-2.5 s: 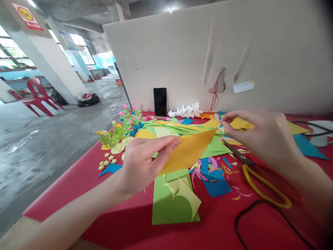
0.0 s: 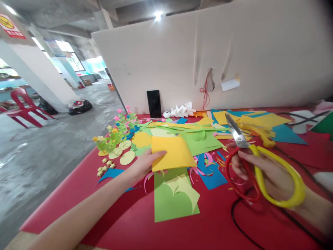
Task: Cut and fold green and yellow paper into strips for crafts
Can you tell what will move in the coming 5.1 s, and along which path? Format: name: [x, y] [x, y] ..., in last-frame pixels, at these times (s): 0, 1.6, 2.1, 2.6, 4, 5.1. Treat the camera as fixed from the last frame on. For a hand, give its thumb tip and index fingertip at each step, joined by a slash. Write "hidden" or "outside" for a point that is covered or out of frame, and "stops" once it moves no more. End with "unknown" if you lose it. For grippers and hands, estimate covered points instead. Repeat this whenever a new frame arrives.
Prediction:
yellow paper sheet: [172, 153] [164, 132] [167, 135] [172, 136] [178, 139] [183, 146]
scissors with red and yellow handles: [252, 156] hidden hidden [233, 180] hidden [241, 188]
left hand: [169, 152]/[168, 153] [152, 139]/[152, 141] [155, 141]/[156, 143] [162, 147]/[161, 140] [166, 152]/[163, 140] [170, 159]/[168, 145]

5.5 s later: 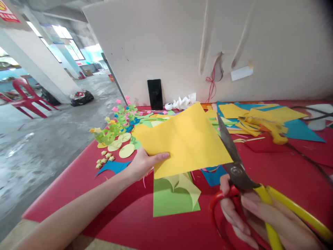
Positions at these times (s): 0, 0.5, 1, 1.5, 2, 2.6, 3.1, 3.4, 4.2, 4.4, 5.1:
yellow paper sheet: [184, 141] [182, 142] [181, 144] [190, 149] [191, 149] [189, 152] [193, 153] [192, 153] [196, 161] [195, 161] [193, 161]
scissors with red and yellow handles: [248, 187] [246, 189] [246, 189] [253, 191] [254, 193] [252, 189] [256, 192] [254, 190] [257, 188] [254, 186] [250, 149]
left hand: [170, 154]/[169, 139] [168, 155]/[167, 142] [164, 155]/[163, 143] [173, 161]/[171, 148] [173, 161]/[171, 149] [171, 163]/[170, 149] [172, 165]/[171, 151] [172, 164]/[171, 151] [176, 171]/[177, 156] [177, 172]/[177, 157] [181, 168]/[176, 154]
right hand: [236, 194]/[221, 195] [238, 197]/[218, 190] [240, 194]/[221, 201] [242, 186]/[225, 196] [239, 194]/[227, 204] [244, 189]/[236, 229] [242, 192]/[252, 234] [242, 194]/[240, 231] [251, 184]/[227, 195] [245, 184]/[226, 189] [242, 148]/[246, 145]

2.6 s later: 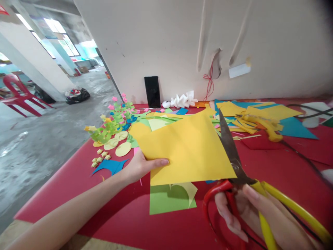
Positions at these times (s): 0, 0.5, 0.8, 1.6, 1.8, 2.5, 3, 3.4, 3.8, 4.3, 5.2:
yellow paper sheet: [186, 149] [190, 151] [189, 151] [192, 159] [192, 159] [189, 158] [187, 153] [208, 136] [216, 125] [214, 148] [208, 170]
yellow paper piece: hidden hidden hidden hidden hidden hidden hidden [177, 156] [172, 146] [169, 142] [169, 142]
scissors with red and yellow handles: [247, 186] [250, 189] [249, 187] [251, 185] [249, 182] [246, 146] [229, 138] stops
left hand: [167, 161]/[167, 147] [168, 162]/[168, 149] [169, 162]/[168, 149] [173, 169]/[174, 154] [174, 170]/[174, 154] [177, 165]/[173, 152] [173, 156]/[174, 150] [170, 150]/[168, 174] [160, 141]/[160, 155] [189, 150]/[192, 143] [205, 151]/[210, 151]
right hand: [239, 186]/[231, 225] [237, 189]/[247, 229] [238, 191]/[235, 227] [246, 180]/[223, 191] [240, 181]/[222, 185] [238, 146]/[242, 142] [219, 159]/[223, 164] [235, 143]/[234, 143] [254, 131]/[252, 133] [243, 147]/[235, 133] [224, 175]/[222, 153]

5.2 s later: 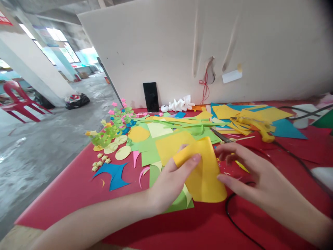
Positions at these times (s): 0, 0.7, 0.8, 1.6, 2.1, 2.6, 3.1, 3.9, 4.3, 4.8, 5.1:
yellow paper sheet: [203, 170] [222, 179] [222, 179] [224, 178] [224, 178] [224, 179] [218, 173] [217, 172] [218, 175] [224, 180] [226, 220]
left hand: [199, 152]/[204, 152] [209, 165]/[202, 180] [208, 165]/[203, 179] [207, 162]/[203, 181] [207, 161]/[201, 181] [208, 163]/[204, 179] [202, 157]/[196, 178] [197, 152]/[184, 173] [199, 154]/[187, 176] [203, 161]/[197, 180] [206, 165]/[206, 185]
right hand: [217, 174]/[215, 154] [225, 177]/[214, 155] [225, 179]/[214, 154] [225, 182]/[216, 155] [223, 177]/[214, 154] [221, 174]/[210, 157] [231, 165]/[232, 161] [243, 155]/[237, 146] [231, 161]/[228, 157] [239, 166]/[236, 163] [225, 195]/[226, 195]

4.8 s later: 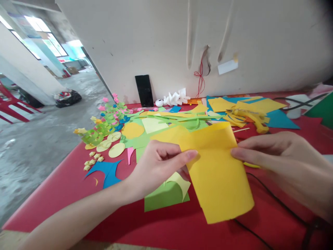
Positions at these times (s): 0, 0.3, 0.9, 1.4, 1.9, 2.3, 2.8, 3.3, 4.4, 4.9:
yellow paper sheet: [217, 173] [219, 213] [217, 238] [218, 221] [215, 187] [222, 200] [220, 202] [248, 175] [206, 168] [204, 164]
left hand: [196, 155]/[190, 175] [200, 159]/[199, 179] [218, 218]/[198, 220] [210, 195]/[195, 202] [204, 170]/[190, 176] [205, 190]/[189, 189] [207, 184]/[205, 192] [188, 159]/[189, 166] [184, 147]/[185, 149] [195, 159]/[200, 160]
right hand: [233, 158]/[229, 155] [218, 188]/[219, 188] [211, 216]/[213, 220] [233, 195]/[232, 197] unknown

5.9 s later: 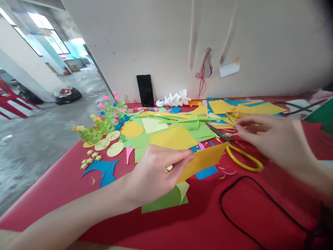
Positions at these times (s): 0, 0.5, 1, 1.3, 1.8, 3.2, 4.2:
yellow paper sheet: [202, 161] [207, 176] [202, 160] [205, 163] [203, 178] [193, 156] [198, 174]
left hand: [190, 158]/[196, 163] [197, 174]/[201, 178] [187, 160]/[193, 165] [191, 159]/[202, 148] [197, 169]/[199, 172] [198, 159]/[192, 158] [181, 147]/[193, 136]
right hand: [238, 128]/[237, 129] [211, 167]/[205, 168] [235, 127]/[233, 131] [221, 155]/[216, 152] [212, 169]/[206, 174] [200, 173]/[198, 140] [208, 166]/[194, 158]

